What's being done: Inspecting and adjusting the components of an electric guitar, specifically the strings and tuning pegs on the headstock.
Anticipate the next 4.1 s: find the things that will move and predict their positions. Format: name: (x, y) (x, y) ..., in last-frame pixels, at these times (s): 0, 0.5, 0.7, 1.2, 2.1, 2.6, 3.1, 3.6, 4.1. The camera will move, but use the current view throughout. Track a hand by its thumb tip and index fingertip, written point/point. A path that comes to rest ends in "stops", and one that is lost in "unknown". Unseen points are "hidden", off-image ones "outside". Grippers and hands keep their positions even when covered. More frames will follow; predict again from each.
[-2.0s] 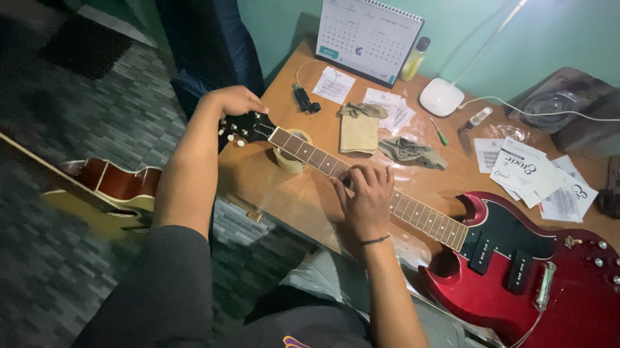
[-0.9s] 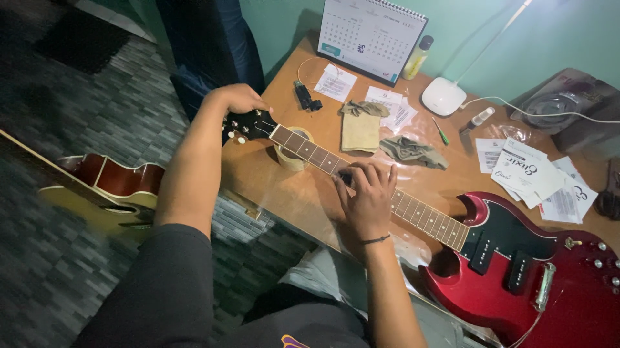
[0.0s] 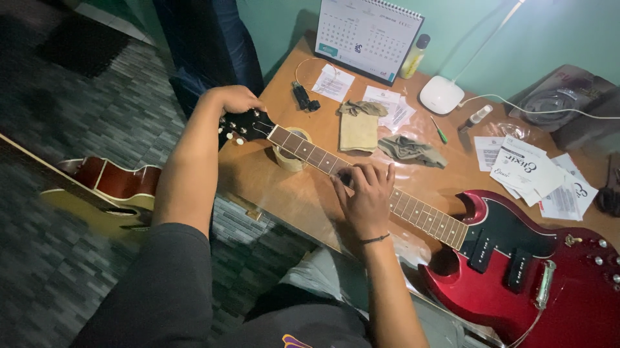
right hand: (333, 179)/(343, 171) (333, 178)/(342, 170) (334, 179)/(341, 172) (333, 178)/(341, 170) (334, 179)/(345, 176) (330, 176)/(340, 169) (312, 160)/(327, 151) (281, 140)/(280, 132) (265, 126)/(267, 122)

